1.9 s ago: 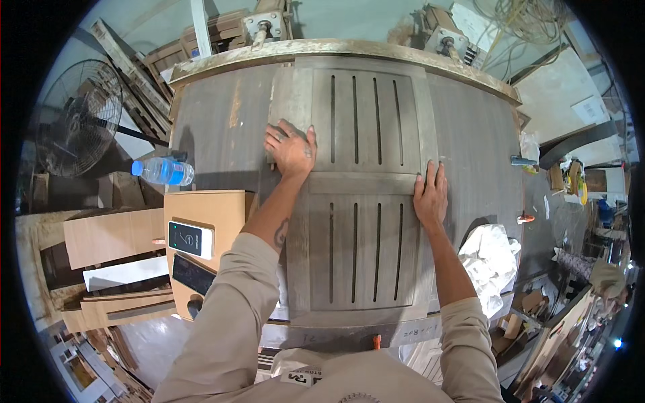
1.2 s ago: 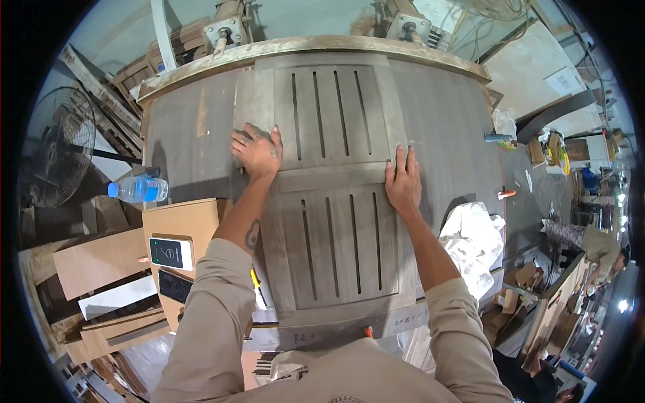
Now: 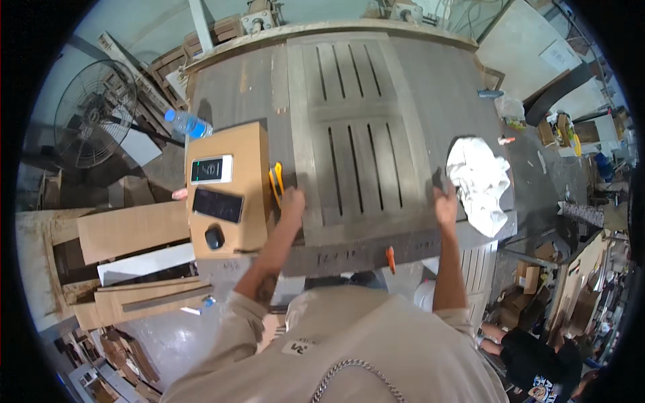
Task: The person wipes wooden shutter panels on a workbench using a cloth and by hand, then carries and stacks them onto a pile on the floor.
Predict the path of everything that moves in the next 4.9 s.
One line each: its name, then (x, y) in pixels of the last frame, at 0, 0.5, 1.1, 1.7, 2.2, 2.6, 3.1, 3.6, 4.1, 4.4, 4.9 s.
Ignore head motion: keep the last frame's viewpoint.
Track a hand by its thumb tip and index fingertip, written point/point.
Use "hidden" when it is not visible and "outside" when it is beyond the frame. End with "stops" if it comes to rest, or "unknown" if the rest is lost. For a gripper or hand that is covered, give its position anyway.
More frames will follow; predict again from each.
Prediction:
grey slotted wooden shutter panel: (356, 111) (362, 165) (428, 307) (446, 252) outside (310, 391) (310, 381) (317, 378) stops
grey slotted wooden shutter panel: (476, 282) (476, 282) (476, 282) (476, 282) (476, 282) (476, 282) (476, 282) (476, 282) (476, 282) (476, 282) (461, 300)
left hand: (303, 189)/(301, 192) (267, 202)/(259, 223) (422, 280)/(396, 289) (373, 273)/(382, 284) (418, 349)/(415, 343) (338, 366)/(337, 349) (336, 351)/(336, 334) (328, 320)/(330, 318) (402, 258)/(392, 256) (439, 254)/(429, 250) (444, 263)/(434, 259)
right hand: (438, 193)/(447, 183) (405, 252)/(407, 239) (454, 294)/(443, 266) (480, 337)/(487, 321) outside (266, 375)/(266, 365) (270, 369)/(268, 359) (295, 352)/(289, 347) (381, 341)/(375, 341) (426, 340)/(423, 350) (426, 350)/(419, 355)

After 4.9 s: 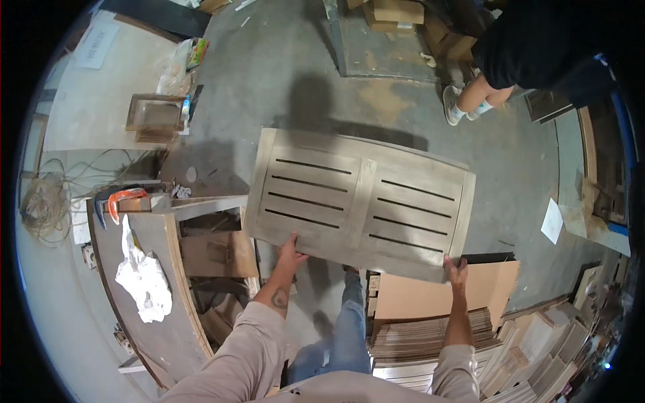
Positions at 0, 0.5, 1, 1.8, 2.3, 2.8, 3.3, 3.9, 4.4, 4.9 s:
grey slotted wooden shutter panel: (361, 204) (355, 269) (159, 321) (149, 342) (151, 349) stops
white cloth: (144, 279) (144, 279) (144, 279) (144, 279) (144, 279) (144, 279) (144, 279) (131, 308) (128, 305) (128, 280)
left hand: (296, 231)/(297, 236) (251, 313)/(257, 300) (172, 370)/(171, 360) (191, 368)/(191, 366) (209, 373)/(203, 368) (215, 380)/(212, 375) (206, 377)/(207, 374) (186, 371)/(181, 375) stops
right hand: (446, 257)/(457, 258) (461, 281)/(452, 274) (239, 234)/(257, 213) (190, 330)/(198, 321) (175, 330)/(171, 316) (193, 335)/(176, 317) (161, 308)/(143, 294) (153, 329)/(148, 320) (147, 324)/(142, 314) (123, 285)/(122, 274)

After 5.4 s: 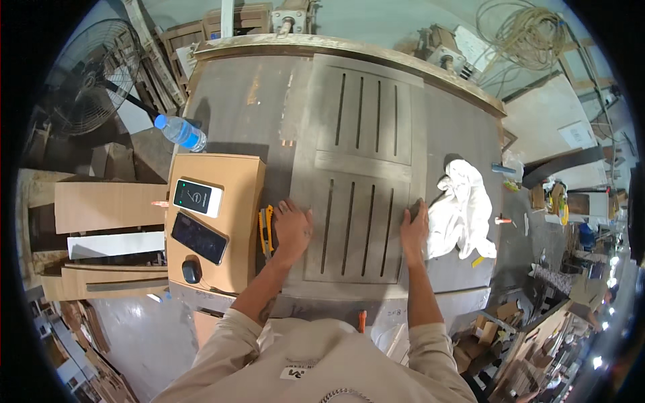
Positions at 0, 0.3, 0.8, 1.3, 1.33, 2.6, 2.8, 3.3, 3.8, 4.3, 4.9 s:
white cloth: (461, 210) (461, 210) (461, 210) (461, 210) (461, 210) (461, 210) (461, 210) (461, 210) (461, 210) (453, 246) (458, 262)
left hand: (310, 211)/(289, 205) (316, 144)/(287, 125) (316, 107)/(289, 95) (319, 110)/(291, 98) (319, 110)/(290, 98) (320, 110)/(292, 97) (318, 108)/(290, 97) (296, 132)/(285, 122) (293, 294)/(275, 282) (287, 284)/(267, 269) (304, 280)/(282, 262)
right hand: (408, 211)/(422, 201) (409, 169)/(424, 155) (411, 149)/(427, 140) (411, 151)/(424, 141) (411, 151)/(424, 141) (411, 150)/(424, 138) (410, 148)/(422, 138) (428, 147)/(427, 140) (429, 244)/(435, 234) (400, 282)/(406, 279) (407, 282)/(425, 272)

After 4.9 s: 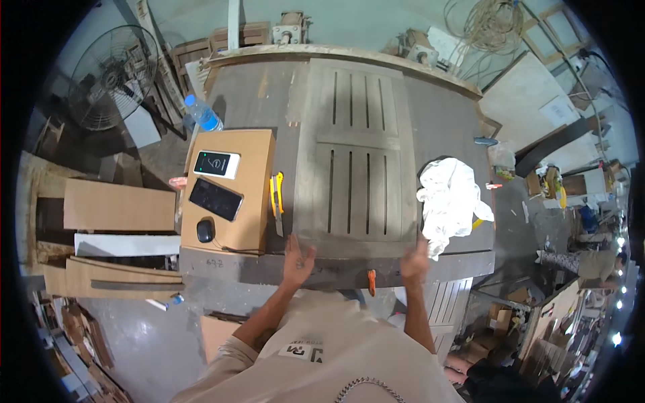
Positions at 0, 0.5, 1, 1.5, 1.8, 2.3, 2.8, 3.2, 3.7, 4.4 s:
grey slotted wooden shutter panel: (358, 139) (364, 134) (357, 179) (394, 180) (356, 140) (346, 122) (361, 128) (407, 174) (450, 208) (431, 325)
left hand: (313, 250)/(292, 235) (298, 225)/(300, 231) (328, 250)/(305, 252) (355, 233)/(356, 236) (342, 209)/(348, 215) (319, 181)/(334, 190) (303, 215)/(328, 229) (369, 198)/(358, 187) (371, 191)/(378, 202) (379, 252)/(393, 236)
right hand: (412, 247)/(428, 235) (416, 242)/(435, 241) (356, 267)/(367, 264) (393, 222)/(414, 194) (299, 223)/(355, 183) (302, 243)/(332, 216) (319, 263)/(338, 241) (415, 160)/(450, 156) (478, 317)/(491, 293) outside/(432, 391)

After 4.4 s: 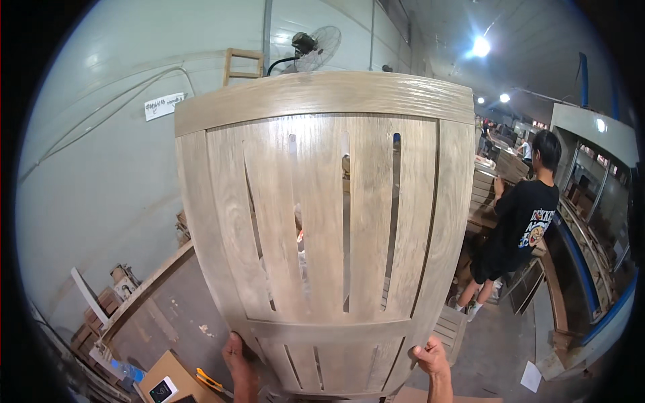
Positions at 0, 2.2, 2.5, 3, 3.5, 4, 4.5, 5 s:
grey slotted wooden shutter panel: (331, 328) hidden (221, 299) (218, 295) (220, 293) (226, 283) (221, 290) (221, 291)
white cloth: hidden (301, 287) (277, 306) (248, 347) (249, 350) (233, 345) (245, 355) (279, 354)
right hand: (416, 348)/(409, 337) (313, 295)/(305, 291) (284, 305)/(277, 295) (209, 376)/(207, 349) (213, 370)/(209, 354) (202, 372)/(199, 353) (207, 376)/(206, 358) (266, 355)/(258, 342)

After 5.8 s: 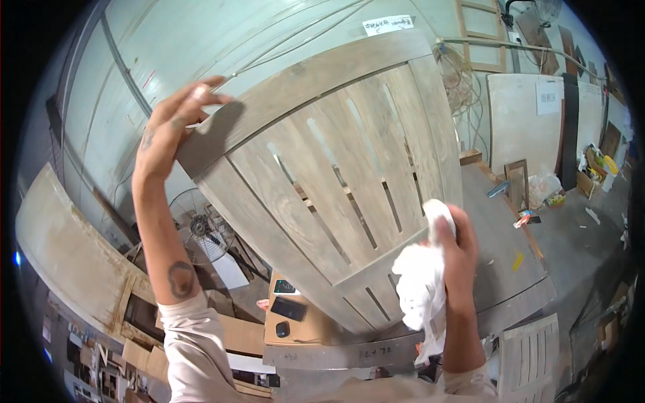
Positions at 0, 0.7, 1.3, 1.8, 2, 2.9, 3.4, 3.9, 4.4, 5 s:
grey slotted wooden shutter panel: (378, 264) (356, 271) (344, 260) (353, 256) (355, 265) (389, 265) (399, 265) (472, 307) outside outside
white cloth: (421, 280) (399, 203) (410, 190) (420, 197) (429, 201) (504, 237) stops
left hand: (180, 84)/(201, 84) (275, 74)/(252, 100) (273, 78)/(255, 106) (271, 76)/(254, 96) (269, 73)/(252, 85) unknown
right hand: (434, 223)/(433, 213) (356, 86)/(366, 77) (354, 90)/(360, 86) (322, 109)/(323, 108) (327, 110)/(321, 108) (498, 164)/(500, 159) (466, 226)/(457, 229) outside outside outside

